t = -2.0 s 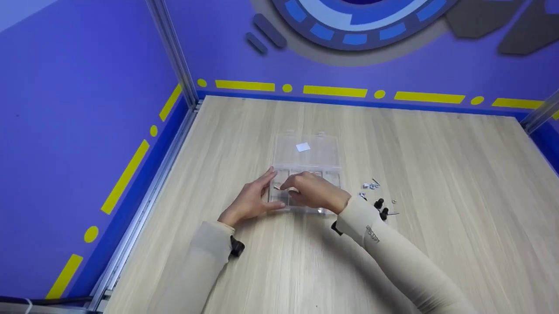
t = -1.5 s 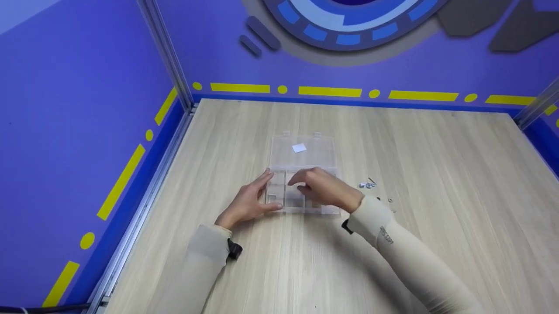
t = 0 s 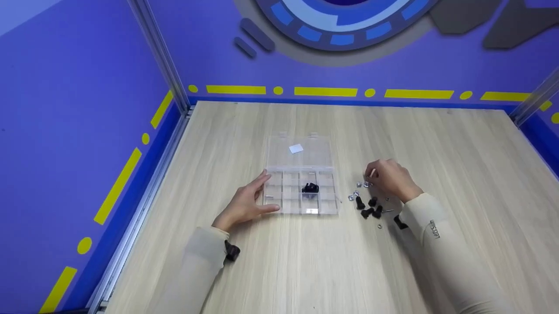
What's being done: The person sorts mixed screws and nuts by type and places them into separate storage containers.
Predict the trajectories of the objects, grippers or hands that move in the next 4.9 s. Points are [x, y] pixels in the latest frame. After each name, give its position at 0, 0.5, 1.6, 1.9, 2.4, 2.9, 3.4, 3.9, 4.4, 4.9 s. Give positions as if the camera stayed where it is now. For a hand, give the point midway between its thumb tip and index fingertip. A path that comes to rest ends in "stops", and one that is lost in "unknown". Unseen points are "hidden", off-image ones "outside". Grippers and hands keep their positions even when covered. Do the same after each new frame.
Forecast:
thin silver screw: hidden hidden [368, 179] [368, 178] [343, 170] [303, 173] [282, 185] [273, 188] [271, 191] [270, 192]
right hand: [369, 181] [369, 181] [372, 184] [370, 183] [347, 176] [313, 177] [288, 187] [280, 190] [280, 196] [278, 201]

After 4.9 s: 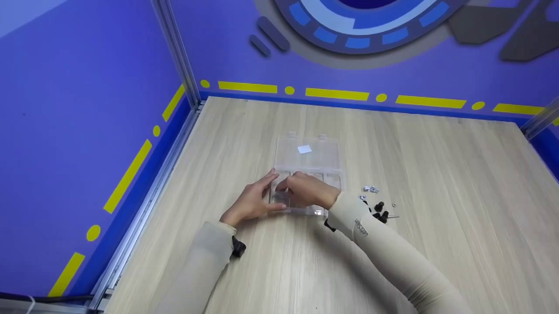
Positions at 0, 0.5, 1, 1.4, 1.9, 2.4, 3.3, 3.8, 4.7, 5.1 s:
long thin silver screw: [394, 217] [394, 217] [394, 217] [394, 217] [392, 218] [405, 217] [404, 213] [382, 188] [312, 179] [293, 183]
right hand: [285, 201] [297, 183] [350, 180] [382, 198] [394, 222] [409, 221] [406, 219] [384, 193] [315, 182] [301, 185]

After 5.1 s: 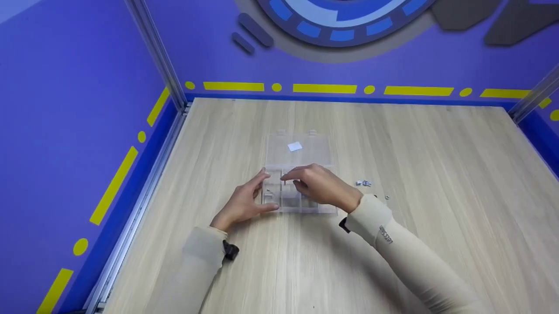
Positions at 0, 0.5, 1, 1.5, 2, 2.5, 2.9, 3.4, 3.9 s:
long thin silver screw: [284, 182] [273, 189] stops
right hand: [292, 184] [287, 191] [282, 199] [280, 200] [282, 194] [307, 173] [338, 175] [343, 196] [344, 198]

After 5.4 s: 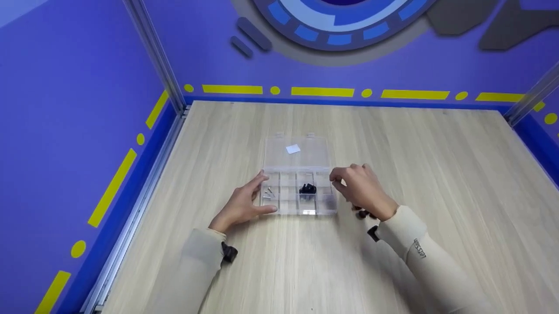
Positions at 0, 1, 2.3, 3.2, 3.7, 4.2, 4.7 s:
small silver screw: [331, 181] [289, 181] [272, 191] [274, 193] [271, 191] hidden hidden
right hand: [336, 185] [294, 185] [282, 197] [282, 199] [281, 197] [294, 179] [327, 174]

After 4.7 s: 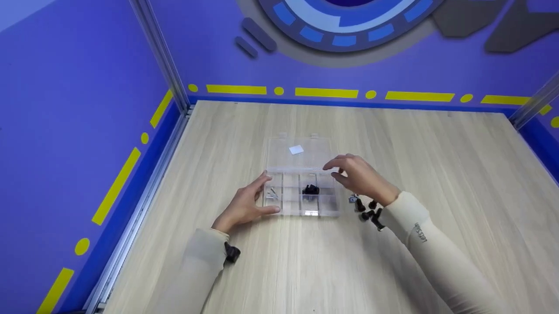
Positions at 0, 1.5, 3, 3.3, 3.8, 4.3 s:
silver nut: hidden [369, 184] [323, 168] [308, 168] [293, 175] [290, 178]
right hand: [331, 175] [372, 187] [328, 173] [313, 174] [302, 182] [302, 184]

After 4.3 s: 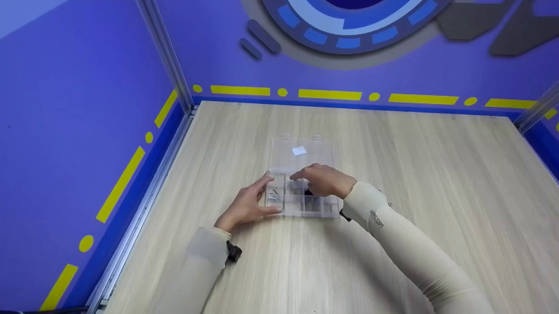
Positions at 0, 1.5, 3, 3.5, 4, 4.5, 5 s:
right hand: [305, 184] [302, 187] [345, 172] [363, 191] stops

